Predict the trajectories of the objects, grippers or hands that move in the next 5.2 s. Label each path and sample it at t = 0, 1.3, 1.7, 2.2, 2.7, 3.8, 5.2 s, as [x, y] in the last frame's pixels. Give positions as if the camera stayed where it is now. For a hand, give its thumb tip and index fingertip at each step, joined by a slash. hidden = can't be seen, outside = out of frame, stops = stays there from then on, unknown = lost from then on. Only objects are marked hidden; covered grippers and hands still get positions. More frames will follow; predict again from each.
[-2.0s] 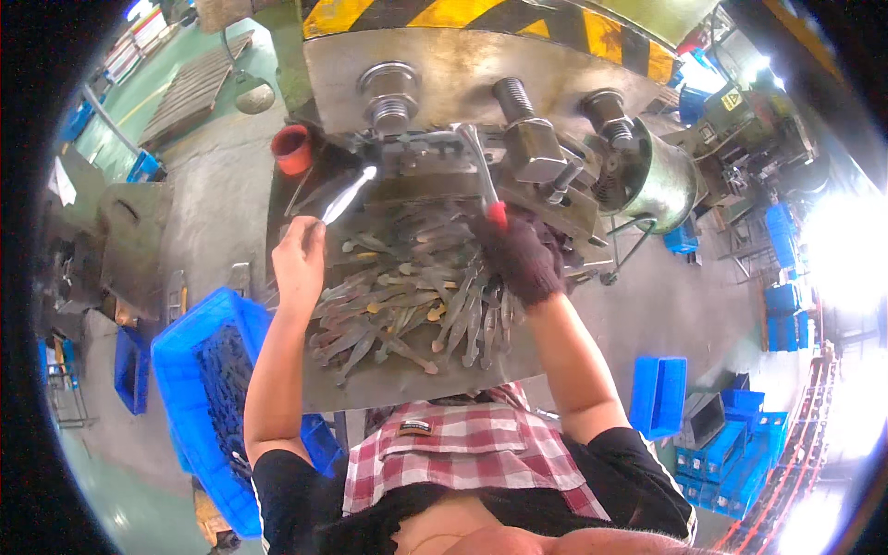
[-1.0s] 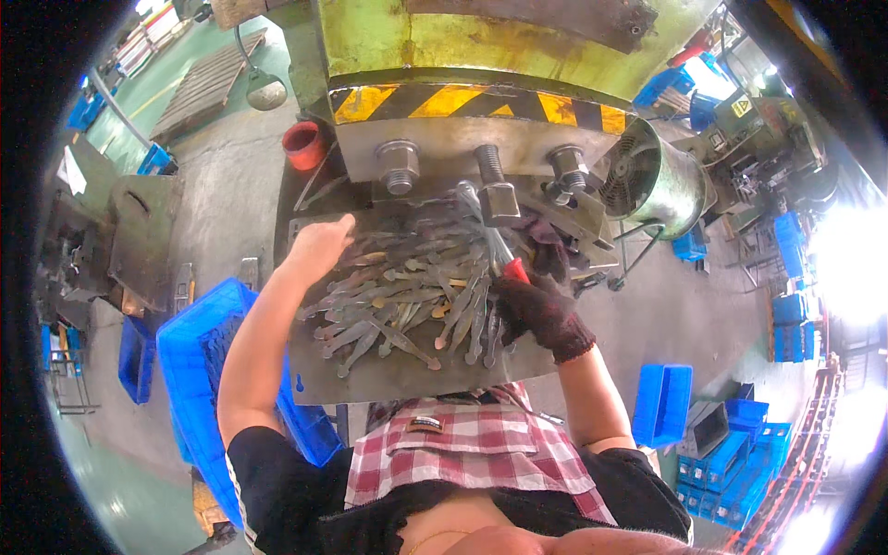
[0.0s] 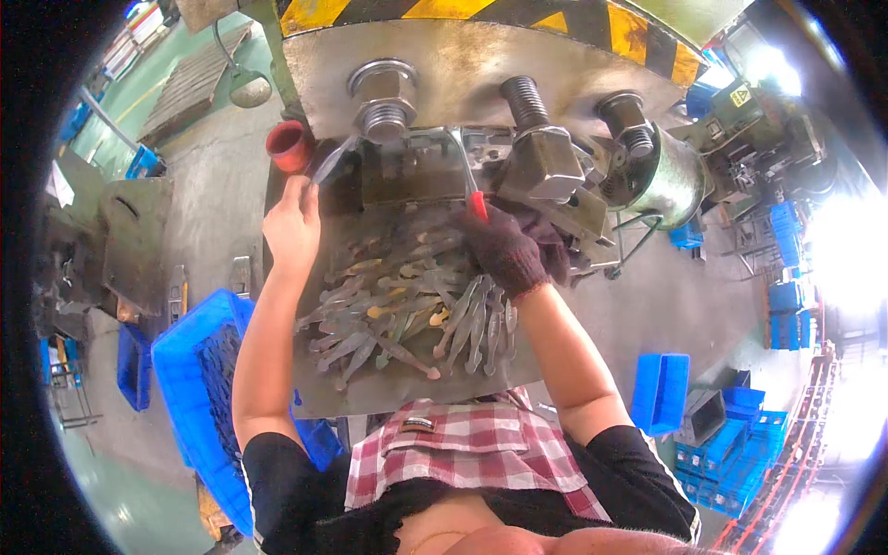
red-handled metal pickup tool: [469, 180] [470, 246] [494, 235] [493, 192] [478, 177] [463, 247] [473, 174]
flat metal blank: [330, 162] [406, 207] [444, 189] [437, 141] [431, 133] hidden hidden
flat metal blank: hidden hidden [368, 202] [354, 192] [339, 182] [410, 205] [427, 136]
flat metal blank: hidden hidden hidden hidden hidden [365, 233] [340, 174]
left hand: [314, 184]/[306, 181] [359, 246]/[348, 235] [337, 213]/[335, 210] [340, 140]/[340, 143] [309, 208]/[308, 203] [331, 256]/[327, 243] [316, 203]/[317, 207]
right hand: [459, 217]/[465, 220] [486, 290]/[476, 295] [508, 275]/[499, 283] [489, 237]/[491, 244] [467, 224]/[482, 218] [476, 294]/[474, 305] [468, 214]/[479, 213]

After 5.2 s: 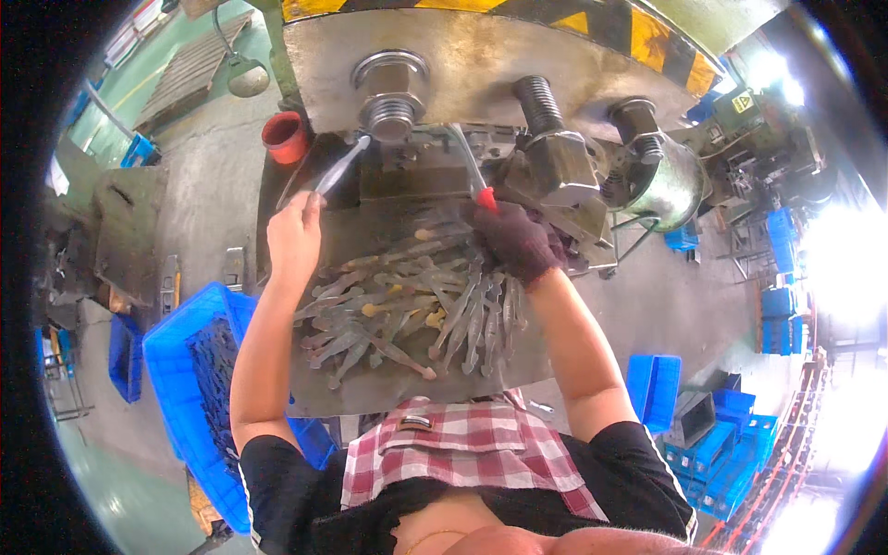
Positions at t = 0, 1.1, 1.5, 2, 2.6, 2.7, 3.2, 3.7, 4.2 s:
red-handled metal pickup tool: [473, 171] [509, 249] [510, 243] [497, 192] [482, 169] [495, 178] [490, 234] [499, 238] [525, 227]
flat metal blank: [339, 168] [454, 191] [460, 186] [443, 138] [438, 129] [444, 131] hidden hidden hidden
flat metal blank: hidden [415, 216] [394, 172] [381, 174] [364, 178] [373, 182] [433, 190] [444, 187] [470, 165]
flat metal blank: hidden hidden hidden hidden hidden hidden hidden [384, 213] [413, 150]
left hand: [314, 196]/[315, 200] [398, 221]/[391, 210] [358, 190]/[352, 185] [330, 134]/[322, 132] [332, 208]/[328, 203] [338, 211]/[333, 199] [385, 207]/[381, 187] [352, 224]/[346, 222] [379, 160]/[377, 156]
right hand: [467, 210]/[477, 209] [513, 285]/[505, 290] [511, 275]/[506, 284] [492, 238]/[497, 247] [470, 218]/[481, 220] [485, 231]/[493, 234] [500, 281]/[497, 292] [501, 274]/[499, 286] [526, 261]/[522, 262]

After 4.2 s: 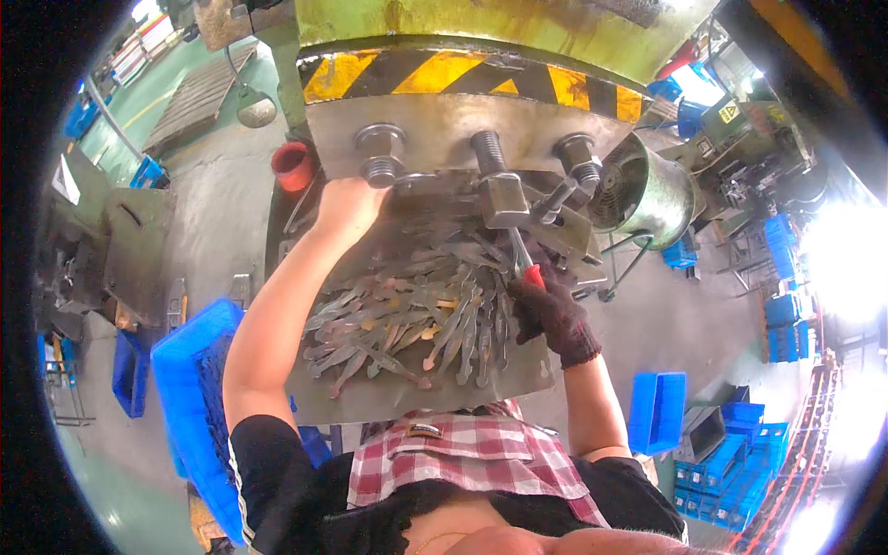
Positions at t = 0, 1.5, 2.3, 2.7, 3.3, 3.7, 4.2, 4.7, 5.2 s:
red-handled metal pickup tool: [519, 247] [458, 261] [500, 261] [498, 233] [469, 199] [483, 214] [502, 251] [505, 258] [501, 245]
flat metal blank: [413, 178] [411, 223] [450, 207] [448, 190] [426, 160] [435, 160] hidden hidden hidden
flat metal blank: hidden hidden hidden [425, 164] [345, 185] [389, 214] [454, 210] [463, 210] [454, 204]
left hand: [383, 187]/[380, 184] [379, 240]/[386, 223] [393, 245]/[386, 232] [400, 161]/[395, 158] [329, 206]/[322, 204] [359, 231]/[354, 226] [403, 234]/[401, 227] [390, 253]/[381, 242] [400, 255]/[391, 244]
right hand: [520, 278]/[517, 280] [482, 304]/[478, 319] [505, 291]/[500, 300] [506, 277]/[504, 290] [460, 236]/[468, 242] [481, 261]/[486, 269] [511, 296]/[501, 307] [510, 291]/[502, 297] [511, 289]/[505, 297]

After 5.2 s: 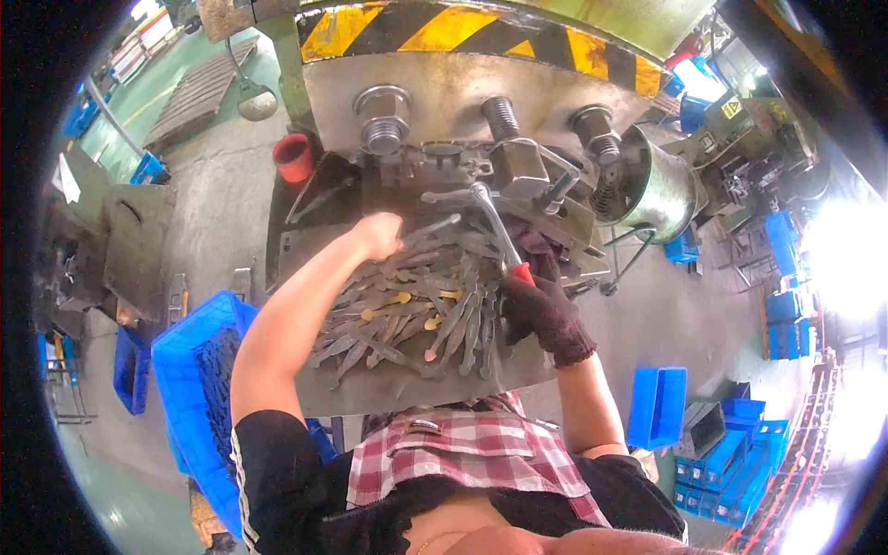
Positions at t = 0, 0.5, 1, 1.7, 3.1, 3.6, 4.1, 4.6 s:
red-handled metal pickup tool: [502, 236] [513, 238] [473, 186] [464, 247] [499, 232] [473, 186] [475, 229] [458, 251]
flat metal blank: [455, 194] [464, 191] [431, 148] hidden hidden hidden hidden hidden
flat metal blank: [429, 229] [389, 202] [342, 170] [393, 217] [448, 185] [429, 149] hidden hidden
flat metal blank: hidden hidden hidden hidden hidden [334, 164] [386, 204] [414, 215]
left hand: [401, 246]/[392, 235] [374, 138]/[370, 127] [319, 189]/[316, 188] [361, 228]/[368, 234] [395, 151]/[396, 141] [316, 180]/[312, 173] [354, 220]/[356, 214] [364, 238]/[359, 218]
right hand: [512, 280]/[506, 288] [522, 277]/[515, 278] [466, 219]/[470, 227] [479, 288]/[477, 297] [507, 274]/[502, 287] [462, 226]/[476, 228] [476, 274]/[476, 287] [470, 297]/[467, 306]

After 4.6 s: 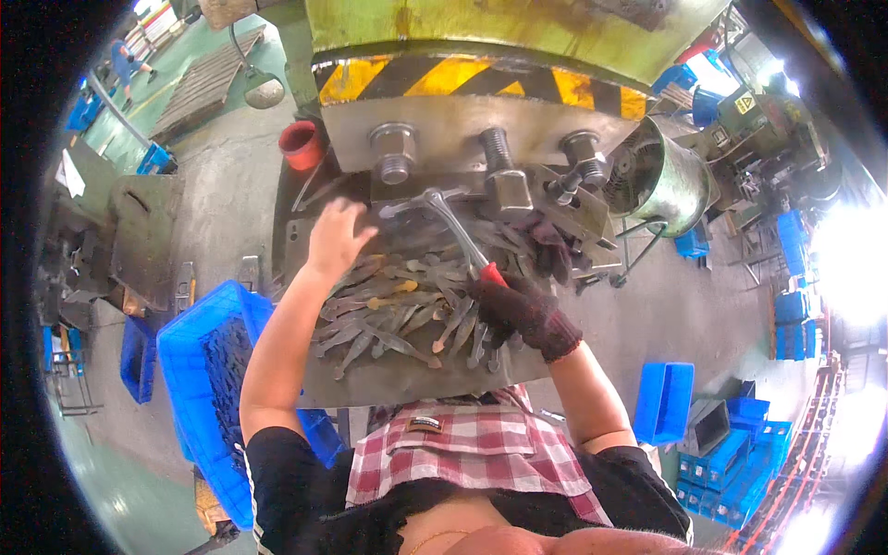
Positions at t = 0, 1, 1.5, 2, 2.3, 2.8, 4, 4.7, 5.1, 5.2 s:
red-handled metal pickup tool: [465, 240] [490, 183] [477, 172] [445, 244] [428, 252] [451, 246] [482, 170] [441, 241] [452, 244] [461, 238]
flat metal blank: [419, 203] [446, 138] [431, 134] [433, 137] hidden hidden hidden hidden hidden hidden
flat metal blank: hidden hidden [353, 159] [392, 205] [386, 221] [415, 205] [436, 134] hidden hidden hidden
flat metal blank: hidden hidden hidden hidden hidden [347, 256] [337, 169] [378, 214] [407, 211] [420, 203]
left hand: [369, 226]/[364, 206] [357, 127]/[349, 127] [331, 184]/[326, 182] [365, 215]/[370, 215] [347, 236]/[351, 215] [326, 277]/[317, 271] [307, 195]/[307, 190] [351, 228]/[356, 216] [347, 253]/[336, 235] [346, 262]/[335, 249]
right hand: [477, 287]/[473, 296] [485, 226]/[485, 235] [470, 213]/[481, 222] [463, 293]/[462, 302] [451, 300]/[454, 314] [464, 290]/[463, 299] [477, 217]/[487, 222] [460, 294]/[457, 303] [466, 291]/[468, 301] [469, 286]/[473, 294]

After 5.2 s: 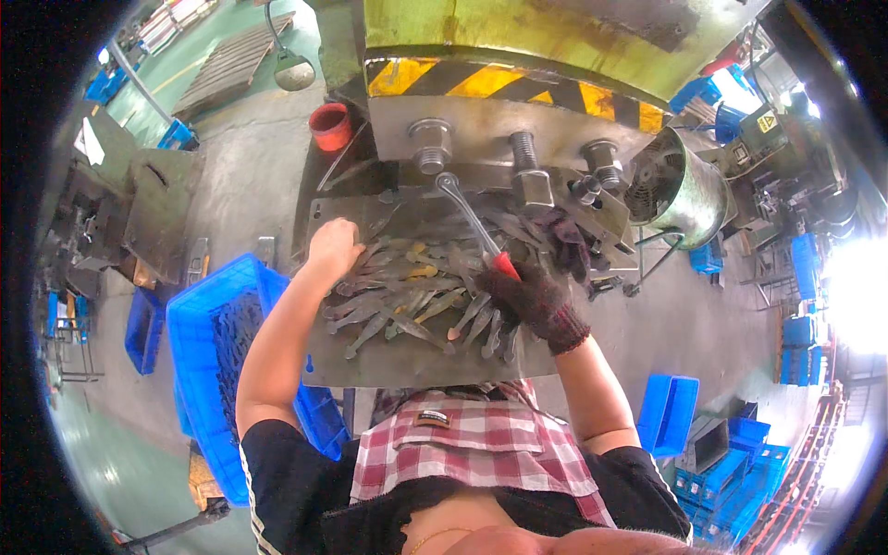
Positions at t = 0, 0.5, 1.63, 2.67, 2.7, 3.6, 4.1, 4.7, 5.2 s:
red-handled metal pickup tool: [480, 230] [540, 212] [512, 167] [478, 232] [483, 230] [510, 163] [510, 178] [470, 226] [484, 240]
flat metal blank: [441, 191] [493, 157] [465, 126] hidden hidden hidden hidden hidden hidden
flat metal blank: hidden [424, 148] [375, 169] [439, 187] [446, 184] [465, 123] [464, 126] hidden hidden
flat metal blank: [351, 266] [351, 266] [351, 266] [358, 246] [357, 242] [356, 136] [375, 174] [422, 189] [433, 198]
left hand: [360, 247]/[351, 234] [398, 157]/[392, 153] [348, 190]/[343, 187] [334, 278]/[327, 267] [335, 270]/[327, 261] [338, 151]/[336, 149] [349, 196]/[346, 194] [389, 207]/[391, 209] [374, 228]/[373, 215]
right hand: [485, 278]/[487, 288] [534, 249]/[532, 262] [508, 207]/[519, 215] [494, 283]/[489, 289] [497, 280]/[492, 287] [510, 198]/[513, 217] [500, 229]/[510, 237] [484, 284]/[484, 292] [495, 289]/[491, 295]

